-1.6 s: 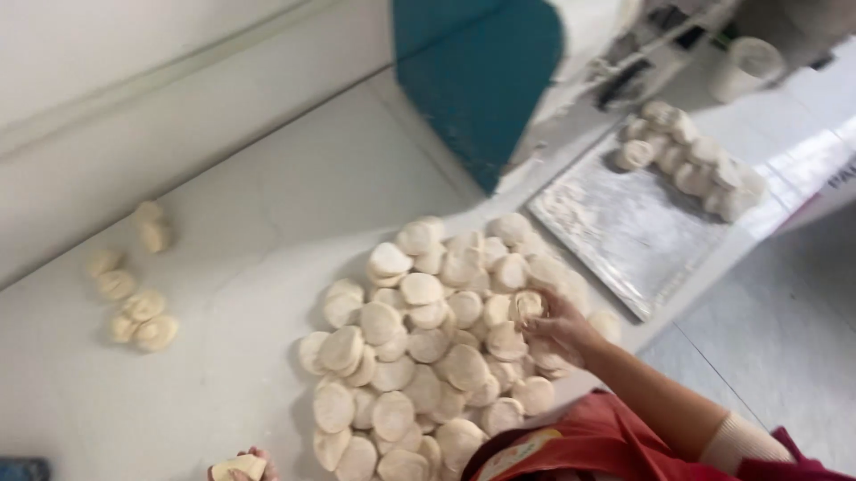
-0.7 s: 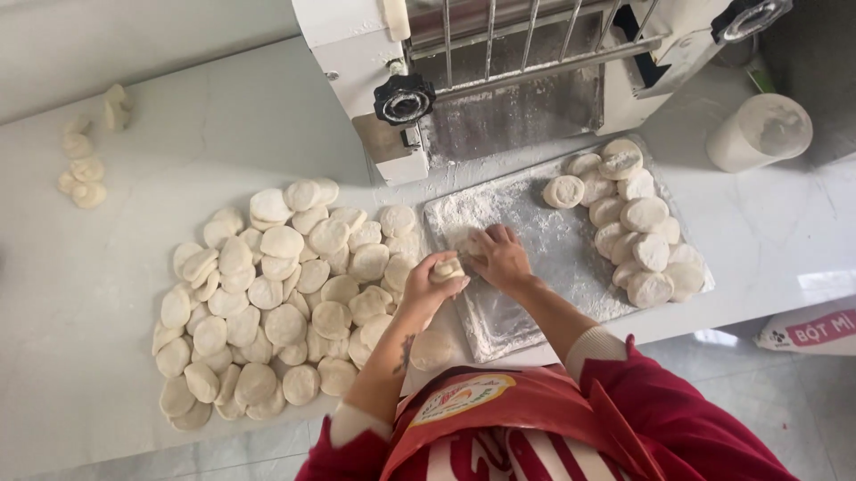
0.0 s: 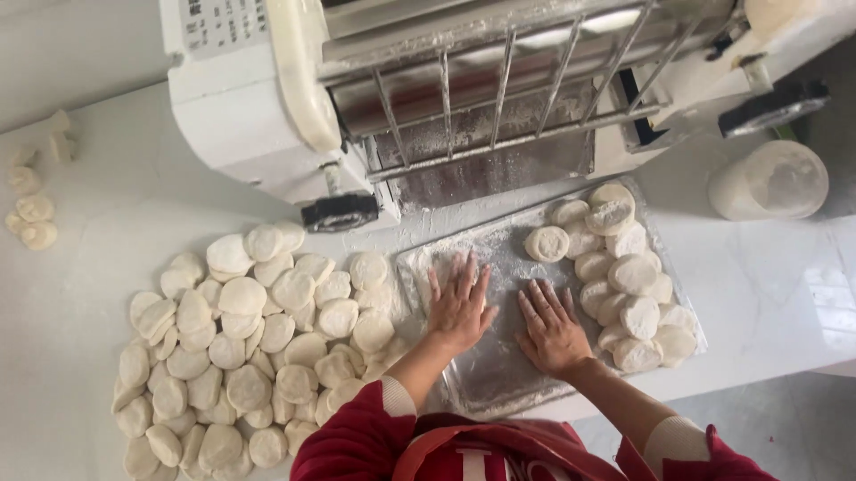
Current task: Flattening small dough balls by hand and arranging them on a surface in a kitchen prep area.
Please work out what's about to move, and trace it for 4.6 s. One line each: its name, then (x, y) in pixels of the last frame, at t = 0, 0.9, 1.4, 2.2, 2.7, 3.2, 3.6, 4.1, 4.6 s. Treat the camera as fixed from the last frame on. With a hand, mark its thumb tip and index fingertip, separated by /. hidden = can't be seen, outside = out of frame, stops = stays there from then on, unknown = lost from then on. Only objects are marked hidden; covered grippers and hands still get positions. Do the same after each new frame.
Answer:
dough piece: hidden (481, 303) hidden hidden (401, 335) (177, 281) stops
dough piece: hidden (530, 305) hidden hidden (447, 297) (239, 196) stops
dough piece: (39, 235) (39, 235) (39, 235) (39, 235) (39, 235) (39, 235) (39, 235) (73, 234) (164, 323)
left hand: (494, 307)/(486, 268) (487, 321)/(490, 313) (520, 346)/(506, 297) (490, 307)/(489, 289) (380, 334)/(371, 325) (137, 367)/(132, 360) (85, 258)/(91, 260) (107, 237)/(100, 238) (69, 204)/(59, 204)
right hand: (517, 335)/(517, 294) (525, 331)/(527, 318) (502, 329)/(501, 298) (516, 305)/(528, 269) (433, 302)/(444, 283) (335, 343)/(331, 330) (329, 339)/(330, 332) (210, 314)/(223, 297) (204, 322)/(227, 309)

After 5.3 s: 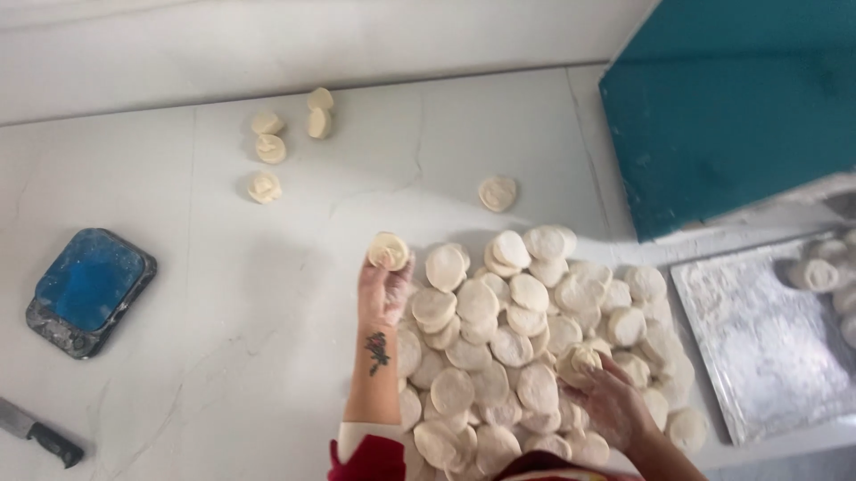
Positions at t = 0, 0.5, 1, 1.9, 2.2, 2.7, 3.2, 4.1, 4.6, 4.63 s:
dough piece: (580, 365) (693, 400) (765, 383) (813, 367) (804, 361) (790, 351) (777, 343) hidden hidden hidden
dough piece: (388, 251) (539, 331) (725, 379) (726, 320) (733, 323) (746, 327) (758, 331) hidden hidden hidden
left hand: (388, 258)/(381, 240) (518, 325)/(510, 294) (696, 365)/(675, 345) (748, 354)/(736, 344) (777, 366)/(768, 327) (774, 360)/(777, 326) (725, 332)/(734, 315) (771, 365)/(750, 317) (773, 376)/(769, 323) (775, 375)/(770, 322)
right hand: (587, 365)/(572, 353) (663, 390)/(667, 371) (730, 389)/(730, 364) (774, 363)/(770, 347) (761, 370)/(763, 333) (752, 368)/(750, 326) (747, 348)/(753, 329) (753, 348)/(756, 313) stops

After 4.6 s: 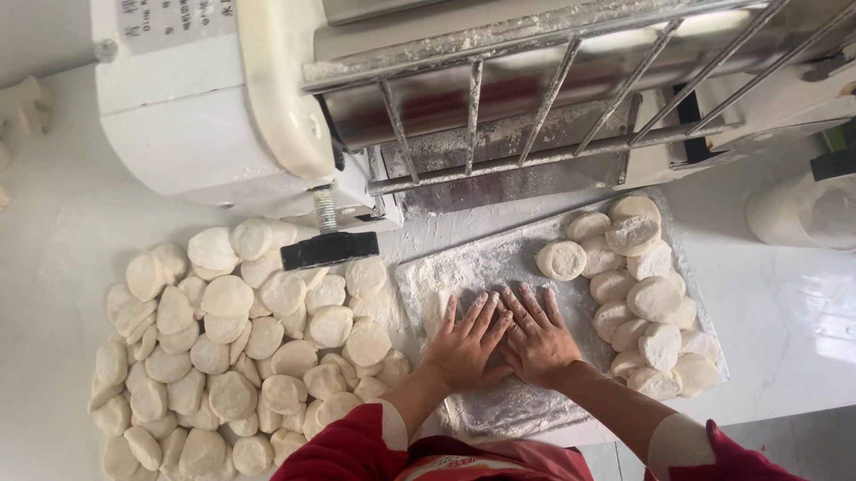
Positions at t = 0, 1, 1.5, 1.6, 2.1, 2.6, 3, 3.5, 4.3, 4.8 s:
dough piece: hidden hidden (531, 325) (529, 334) (482, 310) (470, 362) (348, 327) hidden hidden hidden
dough piece: hidden hidden (459, 361) (456, 353) (452, 335) (440, 334) (276, 319) hidden hidden hidden
dough piece: outside outside outside outside outside outside outside outside (0, 192) (25, 272)
dough piece: (28, 116) (28, 116) (28, 116) (28, 116) (28, 116) (28, 116) (28, 116) (28, 116) (46, 119) (220, 276)
left hand: (510, 370)/(511, 314) (513, 365)/(517, 314) (459, 335)/(454, 310) (458, 352)/(445, 324) (457, 337)/(439, 319) (435, 326)/(446, 317) (270, 314)/(264, 305) (101, 284)/(98, 275) (29, 196)/(23, 197) (52, 269)/(36, 259)
right hand: (501, 346)/(493, 303) (500, 342)/(496, 304) (526, 336)/(549, 302) (521, 330)/(541, 311) (480, 319)/(468, 306) (475, 378)/(461, 352) (343, 328)/(351, 300) (266, 280)/(271, 265) (71, 123)/(97, 111) (256, 274)/(263, 253)

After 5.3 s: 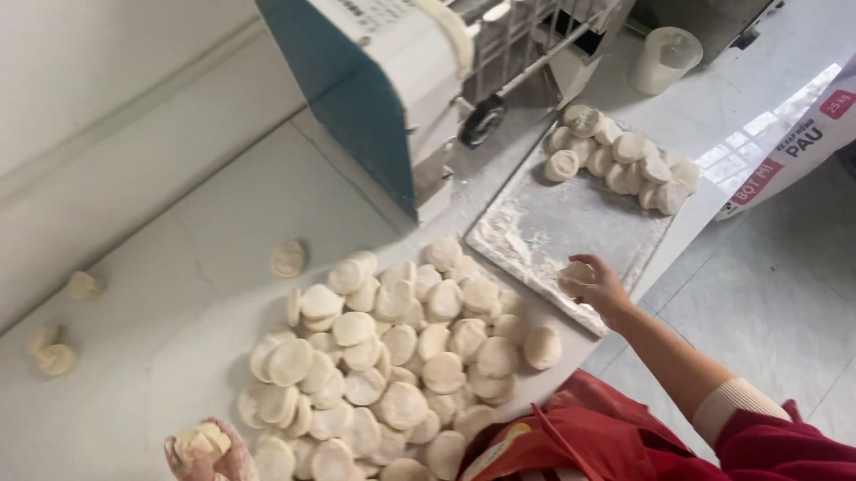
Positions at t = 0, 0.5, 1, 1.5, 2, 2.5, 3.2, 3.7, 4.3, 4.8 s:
dough piece: (201, 442) (542, 300) (546, 286) (550, 275) (553, 265) (551, 238) hidden hidden (493, 294) hidden
dough piece: (576, 278) (562, 258) (598, 240) (592, 244) (587, 248) (602, 211) hidden hidden (588, 244) hidden
left hand: (211, 420)/(198, 448) (535, 295)/(526, 292) (523, 252)/(515, 264) (592, 249)/(569, 226) (554, 271)/(527, 266) (577, 265)/(567, 247) (602, 226)/(588, 199) (571, 226)/(555, 207) (471, 286)/(457, 286) outside/(267, 476)
right hand: (562, 284)/(569, 260) (552, 271)/(541, 255) (586, 266)/(581, 251) (577, 273)/(548, 240) (584, 265)/(575, 232) (605, 250)/(600, 235) (573, 248)/(551, 220) (579, 225)/(565, 199) (570, 242)/(569, 229) (456, 323)/(450, 315)

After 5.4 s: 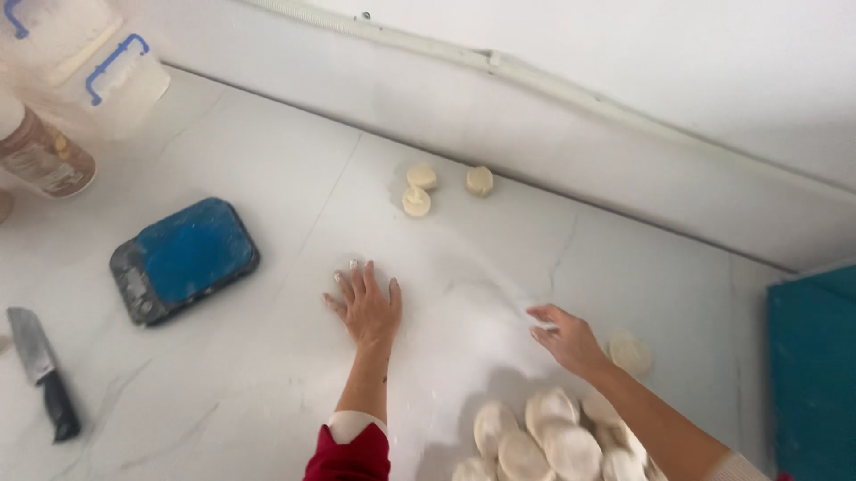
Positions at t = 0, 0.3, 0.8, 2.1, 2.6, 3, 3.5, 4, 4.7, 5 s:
dough piece: (416, 202) (416, 202) (417, 210) hidden outside hidden hidden hidden hidden hidden
dough piece: (421, 176) (421, 176) (420, 178) outside outside hidden hidden hidden outside outside
dough piece: (479, 180) (482, 179) (435, 158) outside outside stops
left hand: (393, 284)/(371, 267) (413, 233)/(412, 211) (425, 222)/(409, 213) unknown
right hand: (534, 330)/(533, 314) (491, 190)/(497, 187) (414, 169)/(443, 154) outside outside outside outside outside outside outside

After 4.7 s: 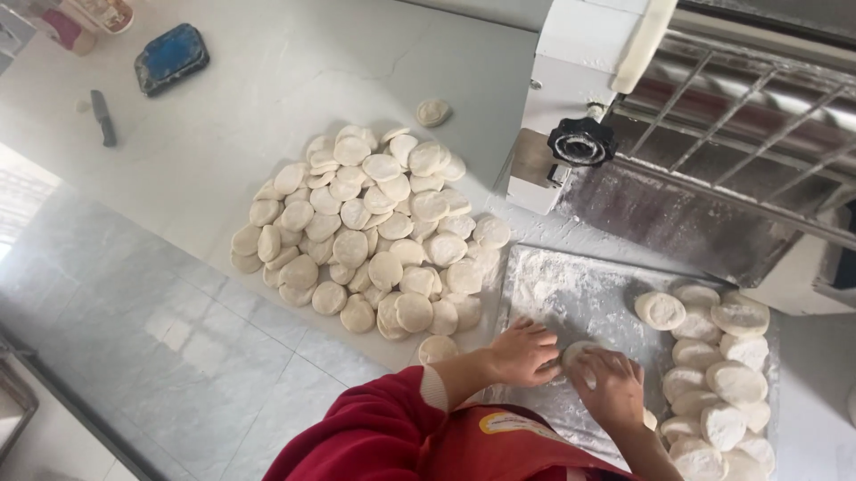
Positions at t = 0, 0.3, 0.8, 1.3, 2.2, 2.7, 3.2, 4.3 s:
dough piece: (647, 420) (647, 420) (647, 420) hidden hidden (610, 393) hidden hidden
left hand: (561, 373)/(551, 363) (580, 364)/(579, 318) (594, 367)/(593, 325) (552, 350)/(538, 332) (315, 317)/(314, 305) (356, 307)/(357, 295) (430, 330)/(433, 320) (490, 359)/(487, 320)
right hand: (572, 370)/(577, 361) (566, 353)/(578, 307) (561, 350)/(567, 310) (582, 349)/(614, 337) (586, 397)/(604, 368) (601, 381)/(624, 360) (558, 356)/(562, 338) (555, 329)/(564, 297)

